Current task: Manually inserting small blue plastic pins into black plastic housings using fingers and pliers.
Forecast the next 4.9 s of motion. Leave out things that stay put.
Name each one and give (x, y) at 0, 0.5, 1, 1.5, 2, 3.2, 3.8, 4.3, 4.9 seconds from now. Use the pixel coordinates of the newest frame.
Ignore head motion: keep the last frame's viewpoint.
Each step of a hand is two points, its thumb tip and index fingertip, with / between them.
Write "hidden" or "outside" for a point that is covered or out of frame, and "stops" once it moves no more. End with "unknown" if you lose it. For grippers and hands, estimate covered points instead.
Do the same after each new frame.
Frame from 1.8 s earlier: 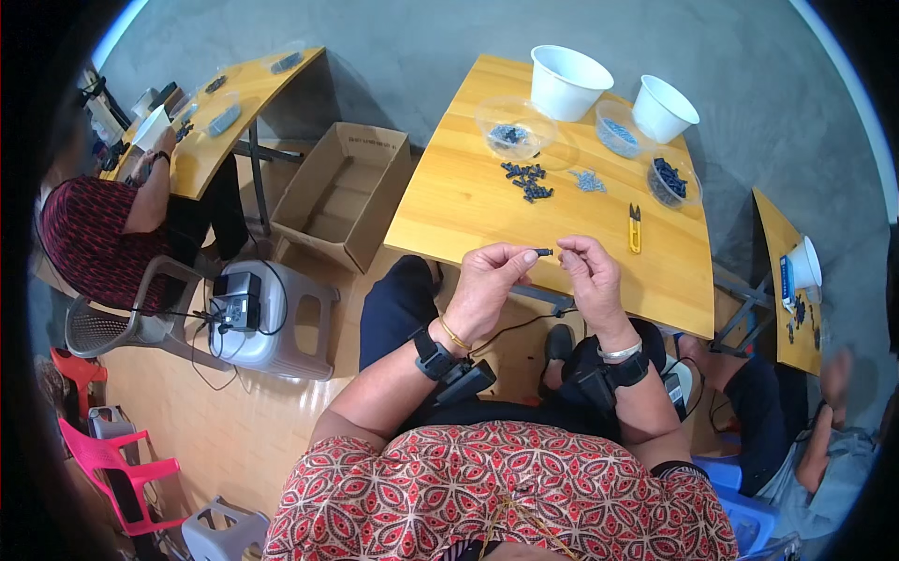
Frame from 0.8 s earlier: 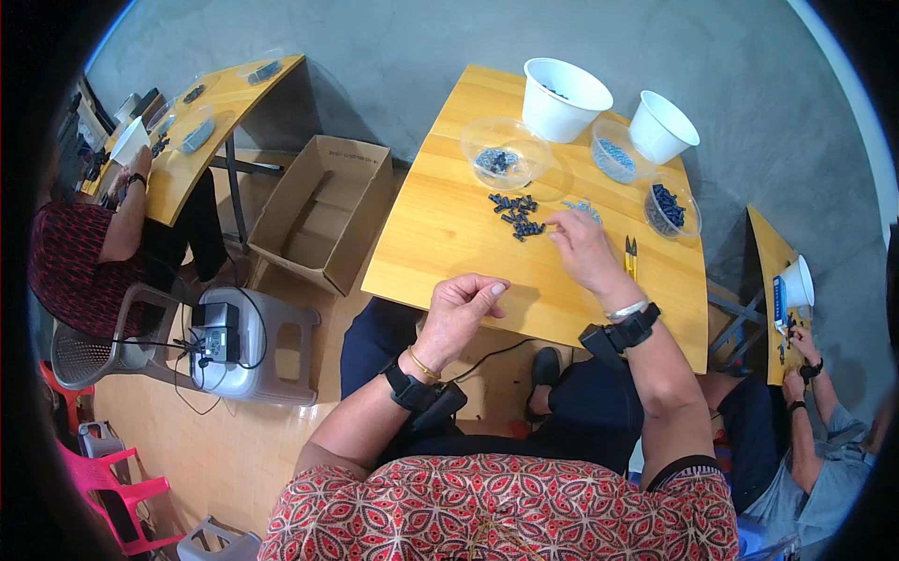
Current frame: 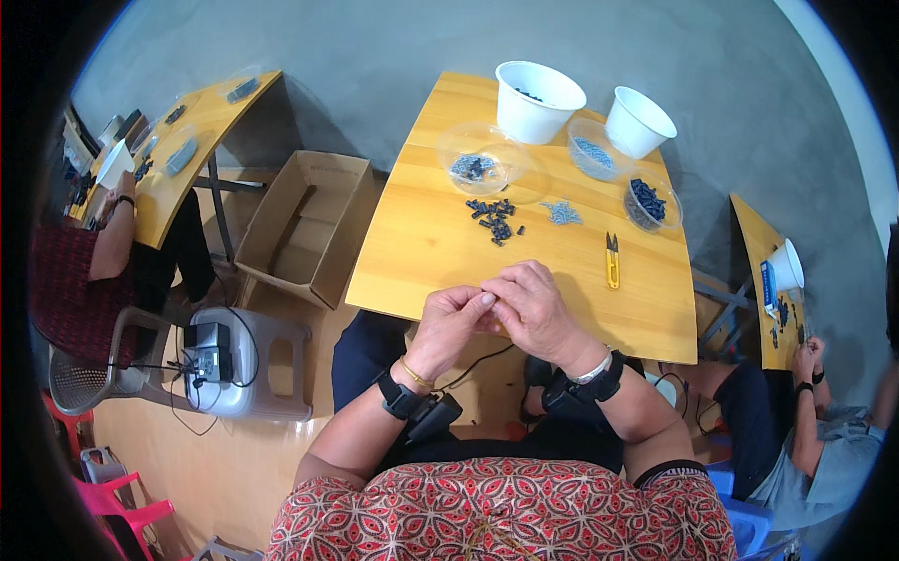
black plastic housing: (500, 252) (480, 281) (487, 284) (488, 283) (491, 283) (513, 304) (518, 321) stops
small blue plastic pin: hidden hidden hidden hidden hidden (546, 301) (549, 325) (530, 328) (525, 322)
left hand: (487, 299)/(500, 300) (481, 289)/(490, 280) (488, 296)/(494, 283) (489, 295)/(496, 285) (492, 294)/(497, 283) (511, 315)/(519, 302) (512, 334)/(526, 318) (510, 334)/(523, 323) (513, 335)/(523, 328)
right hand: (495, 309)/(494, 295) (585, 263)/(585, 261) (556, 242)/(550, 227) (560, 237)/(554, 224) (553, 252)/(553, 243) (549, 302)/(550, 299) (552, 329)/(555, 322) (546, 328)/(544, 328) (544, 339)/(534, 338)

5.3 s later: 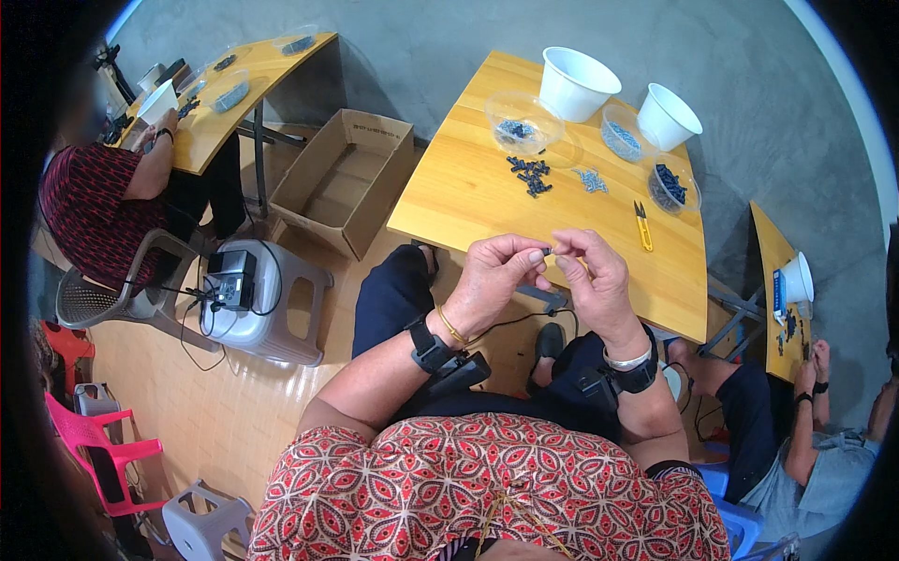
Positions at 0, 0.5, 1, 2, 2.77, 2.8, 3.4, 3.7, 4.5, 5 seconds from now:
black plastic housing: (545, 251) (525, 243) (508, 237) (538, 254) (537, 264) (537, 264) (536, 271) (537, 251) hidden hidden
small blue plastic pin: (552, 251) (530, 243) (511, 237) hidden hidden hidden hidden hidden hidden hidden
left hand: (536, 257)/(546, 256) (519, 257)/(524, 259) (501, 241)/(508, 240) (527, 258)/(538, 256) (528, 290)/(534, 297) (527, 290)/(533, 297) (524, 269)/(533, 269) (532, 256)/(541, 252) (535, 270)/(534, 267) (530, 270)/(531, 270)
right hand: (561, 263)/(554, 248) (515, 285)/(525, 236) (536, 204)/(536, 199) (557, 256)/(558, 254) (546, 303)/(535, 307) (543, 302)/(530, 305) (545, 277)/(545, 274) (544, 269)/(544, 266) (551, 223)/(543, 221) (547, 232)/(540, 232)

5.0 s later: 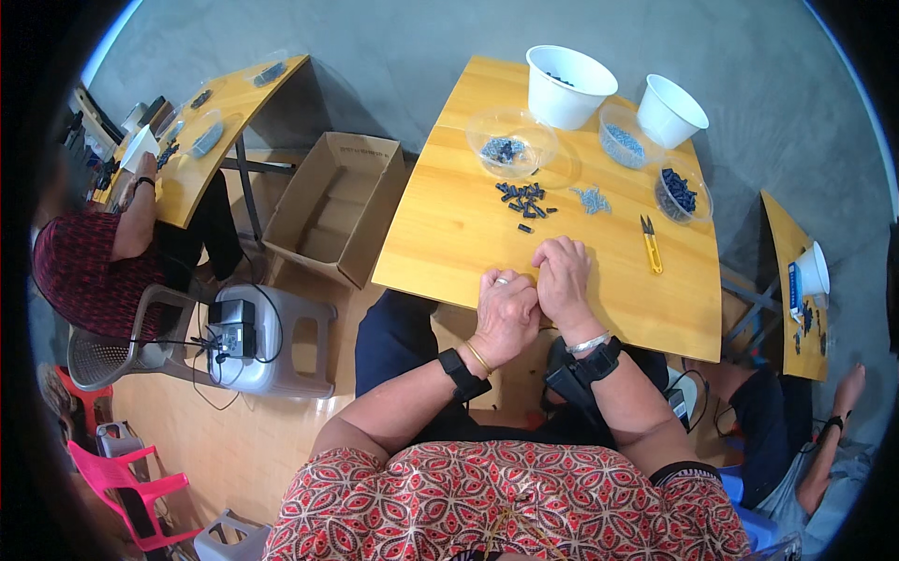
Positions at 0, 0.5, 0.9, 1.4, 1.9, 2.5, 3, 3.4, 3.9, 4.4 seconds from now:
black plastic housing: hidden (541, 286) (539, 284) (552, 295) (622, 250) hidden hidden hidden hidden hidden
black plastic housing: hidden hidden hidden hidden hidden hidden (548, 213) (519, 270) (513, 268) (511, 270)
left hand: (530, 308)/(530, 310) (538, 294)/(531, 298) (537, 287)/(536, 302) (540, 301)/(542, 302) (512, 295)/(518, 293) (505, 275)/(511, 272) (508, 274)/(513, 272) (512, 274)/(520, 277) (506, 275)/(514, 272) (502, 273)/(510, 274)
right hand: (546, 264)/(538, 264) (565, 251)/(561, 245) (551, 298)/(552, 288) (577, 291)/(573, 282) (629, 261)/(629, 256) (557, 217)/(559, 214) (551, 221)/(554, 217) (528, 282)/(528, 272) (594, 239)/(589, 216) (592, 247)/(590, 234)

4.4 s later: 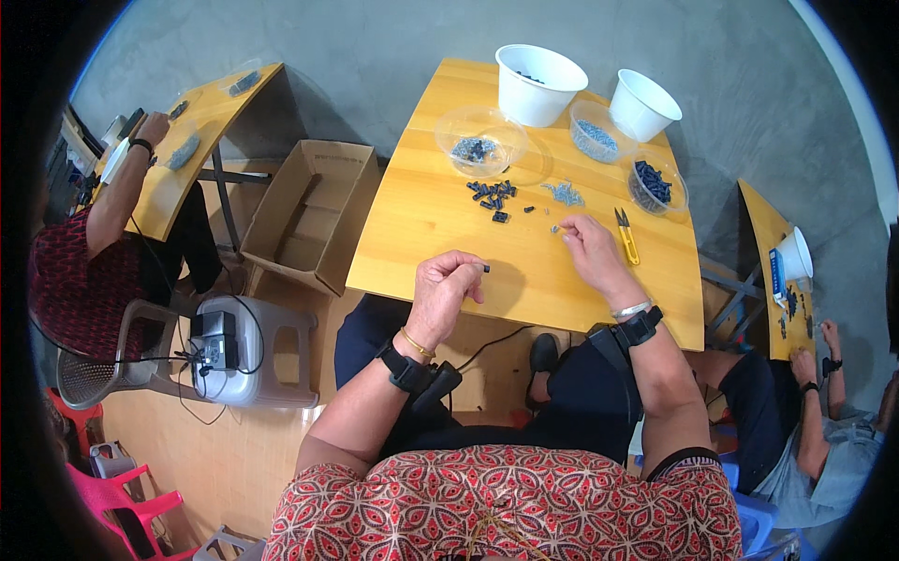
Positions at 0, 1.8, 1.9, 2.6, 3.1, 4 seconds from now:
black plastic housing: (485, 268) (508, 295) (507, 292) (509, 292) (515, 295) (503, 285)
small blue plastic pin: hidden (553, 280) (554, 278) (532, 289) (522, 295) hidden
left hand: (476, 271)/(484, 272) (495, 298)/(508, 293) (493, 296)/(505, 291) (489, 293)/(506, 298) (496, 295)/(509, 302) (500, 296)/(511, 288)
right hand: (567, 241)/(565, 228) (561, 280)/(550, 276) (561, 277)/(550, 273) (539, 287)/(533, 283) (529, 294)/(530, 291) (517, 302)/(516, 302)

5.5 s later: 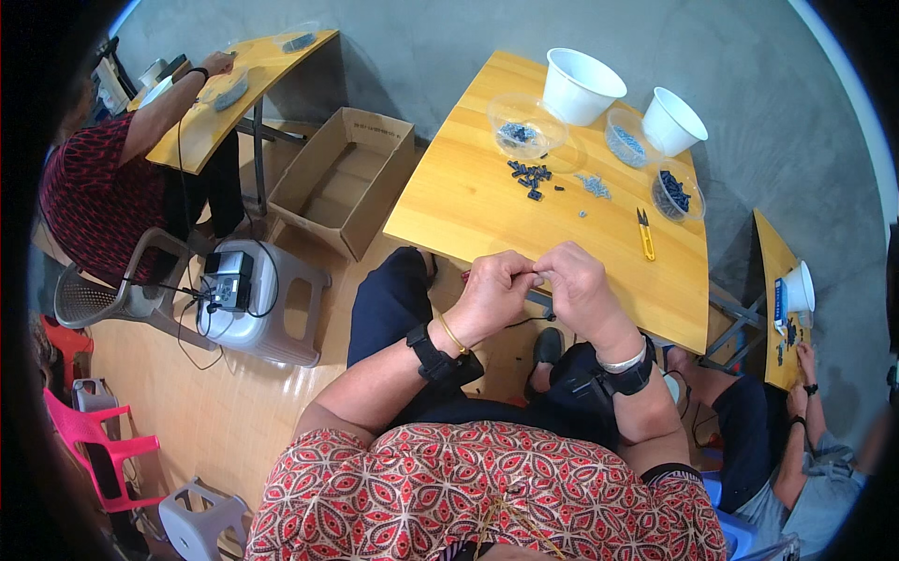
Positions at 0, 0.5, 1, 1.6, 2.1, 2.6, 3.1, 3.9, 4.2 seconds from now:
black plastic housing: (538, 272) (537, 260) (539, 260) (544, 264) (543, 265) (541, 267) (540, 268) (531, 262) (520, 251)
small blue plastic pin: hidden (541, 261) (545, 262) (548, 264) hidden hidden hidden hidden (526, 250)
left hand: (534, 279)/(532, 275) (533, 269)/(533, 270) (536, 270)/(542, 270) (541, 274)/(546, 272) (538, 275)/(538, 276) (541, 281)/(543, 285) (537, 279)/(538, 282) (526, 271)/(537, 271) (514, 259)/(526, 252)
right hand: (548, 278)/(544, 273) (550, 263)/(541, 249) (537, 295)/(543, 246) (553, 268)/(553, 255) (551, 270)/(553, 266) (546, 269)/(550, 273) (549, 276)/(546, 250) (539, 270)/(534, 252) (565, 207)/(564, 203)

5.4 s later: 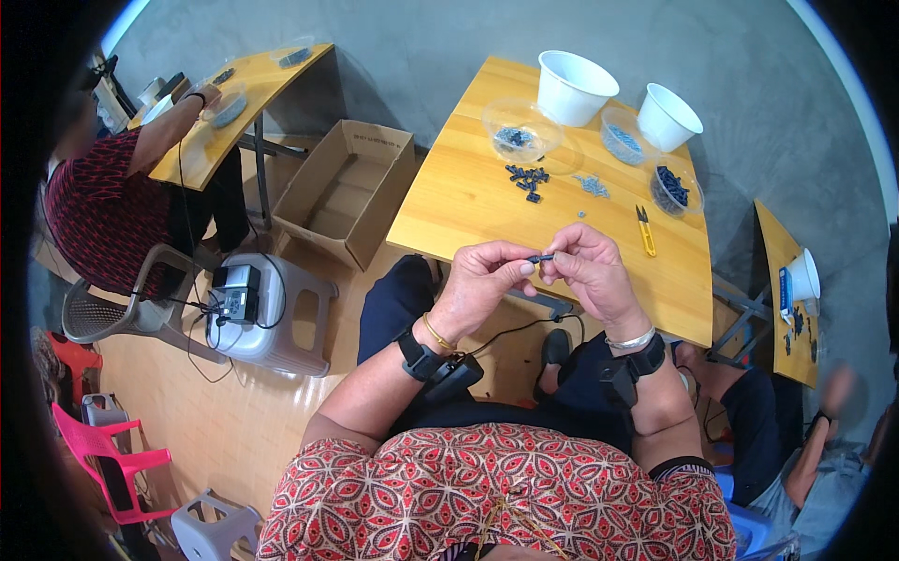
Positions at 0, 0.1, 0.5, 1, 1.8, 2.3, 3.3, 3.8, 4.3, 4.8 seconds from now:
black plastic housing: (534, 259) (534, 261) (536, 275) (535, 269) (534, 260) (544, 263) (544, 257) (544, 253) (559, 255) (565, 254)
left hand: (526, 270)/(537, 257) (526, 270)/(536, 258) (527, 278)/(535, 279) (526, 289)/(529, 295) (532, 269)/(538, 264) (540, 270)/(540, 264) (536, 281)/(533, 284) (544, 264)/(538, 267) (548, 259)/(551, 264) (551, 259)/(553, 261)
right hand: (558, 259)/(553, 250) (557, 261)/(552, 252) (549, 280)/(551, 276) (550, 305)/(538, 303) (542, 277)/(544, 273) (563, 247)/(559, 241) (547, 241)/(544, 247) (573, 229)/(570, 224) (566, 262)/(566, 256) (572, 261)/(571, 254)

